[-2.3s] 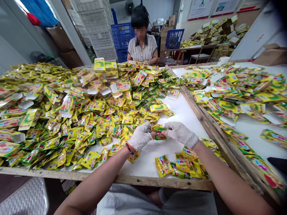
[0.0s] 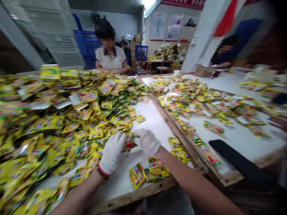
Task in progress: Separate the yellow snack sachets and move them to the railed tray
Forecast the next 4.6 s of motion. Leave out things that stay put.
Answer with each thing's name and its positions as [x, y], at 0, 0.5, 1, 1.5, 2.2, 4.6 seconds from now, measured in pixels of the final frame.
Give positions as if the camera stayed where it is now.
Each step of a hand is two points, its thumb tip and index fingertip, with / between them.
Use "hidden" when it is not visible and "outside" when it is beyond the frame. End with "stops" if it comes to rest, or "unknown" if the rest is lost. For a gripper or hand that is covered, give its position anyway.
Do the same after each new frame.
small yellow watermelon-print carton: [130, 143] [127, 142] [129, 137] hidden hidden hidden
bunch of small yellow cartons: [61, 81] [61, 81] [61, 81] [61, 81] [61, 81] [106, 106]
left hand: [125, 148]/[127, 136] [128, 147]/[125, 130] [122, 138]/[121, 136] [125, 141]/[125, 130] [127, 148]/[123, 146] [101, 113]/[99, 107]
right hand: [135, 139]/[136, 141] [127, 143]/[129, 148] [139, 130]/[141, 133] [125, 118]/[124, 114] [137, 130]/[136, 132] unknown

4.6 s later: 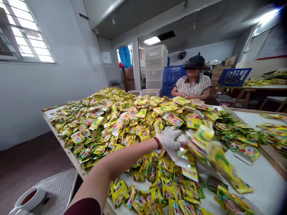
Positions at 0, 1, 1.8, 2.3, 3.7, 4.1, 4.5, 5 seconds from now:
bunch of small yellow cartons: [197, 140] [215, 169] stops
bunch of yellow and green sachets: hidden [236, 197] outside [243, 214] hidden hidden hidden hidden
small yellow watermelon-print carton: hidden [198, 186] [224, 199] [222, 211] [228, 204] outside hidden hidden
left hand: [189, 145]/[183, 136] [199, 164]/[193, 151] [218, 205]/[218, 186] outside/[219, 204] outside/[224, 207] outside [184, 162]/[183, 164] [174, 131]/[173, 131]

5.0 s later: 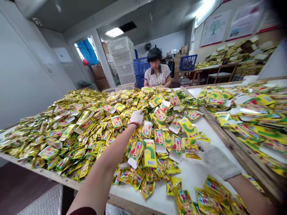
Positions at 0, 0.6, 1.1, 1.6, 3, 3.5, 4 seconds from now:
bunch of yellow sachets: [184, 156] [182, 145] [178, 154] [178, 148] [187, 148] [187, 156] [184, 158]
small yellow watermelon-print carton: [135, 152] [135, 152] [135, 152] [135, 152] [149, 151] [171, 158] [174, 160]
left hand: [144, 115]/[144, 116] [160, 127]/[157, 129] [172, 150]/[170, 150] [171, 150]/[168, 148] [145, 157]/[146, 144] [170, 163]/[172, 152] [170, 165]/[173, 152]

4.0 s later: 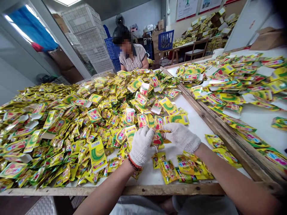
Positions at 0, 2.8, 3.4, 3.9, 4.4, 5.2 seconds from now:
handful of green sachets: hidden [49, 162] [101, 156] [162, 150] [170, 150] [170, 150]
bunch of yellow sachets: hidden hidden hidden [169, 124] [173, 119] hidden
left hand: [154, 145]/[154, 133] [57, 169]/[46, 159] unknown

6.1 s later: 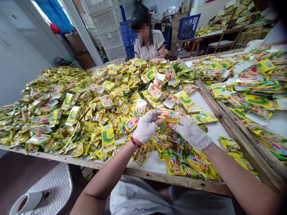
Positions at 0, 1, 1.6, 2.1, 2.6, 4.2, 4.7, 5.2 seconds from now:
bunch of yellow sachets: [170, 124] hidden [179, 122] [176, 124] [174, 127] hidden hidden hidden
small yellow watermelon-print carton: hidden [153, 125] [157, 138] [161, 128] [163, 129] hidden hidden hidden
bunch of green sachets: hidden hidden hidden hidden hidden [172, 123] [164, 128] [164, 125]
left hand: [162, 120]/[160, 115] [152, 132]/[149, 118] [161, 146]/[153, 137] [165, 135]/[160, 123] [163, 135]/[162, 121] [153, 119]/[150, 122] [165, 125]/[164, 121] [155, 121]/[151, 120]

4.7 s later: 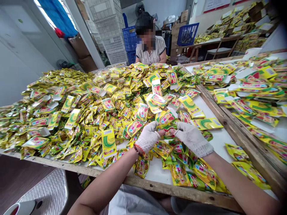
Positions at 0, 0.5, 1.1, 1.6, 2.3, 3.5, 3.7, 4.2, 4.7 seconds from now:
bunch of green sachets: [168, 134] [168, 131] [176, 124] [174, 135] hidden hidden hidden hidden hidden
small yellow watermelon-print carton: [134, 128] [134, 128] [159, 135] [163, 138] [164, 135] hidden hidden hidden hidden
bunch of yellow sachets: hidden hidden hidden hidden hidden [161, 143] [172, 133] [175, 126] [172, 130]
left hand: [170, 131]/[168, 126] [159, 126]/[154, 125] [160, 141]/[160, 122] [159, 144]/[163, 130] [159, 142]/[163, 126] [161, 132]/[155, 137] [171, 145]/[163, 144] [171, 131]/[168, 131] [172, 135]/[167, 132]
right hand: [172, 129]/[180, 135] [170, 132]/[169, 130] [175, 125]/[173, 121] [174, 132]/[172, 132] [171, 137]/[166, 139] [163, 150]/[158, 137] [175, 133]/[174, 131] [178, 125]/[181, 127] unknown

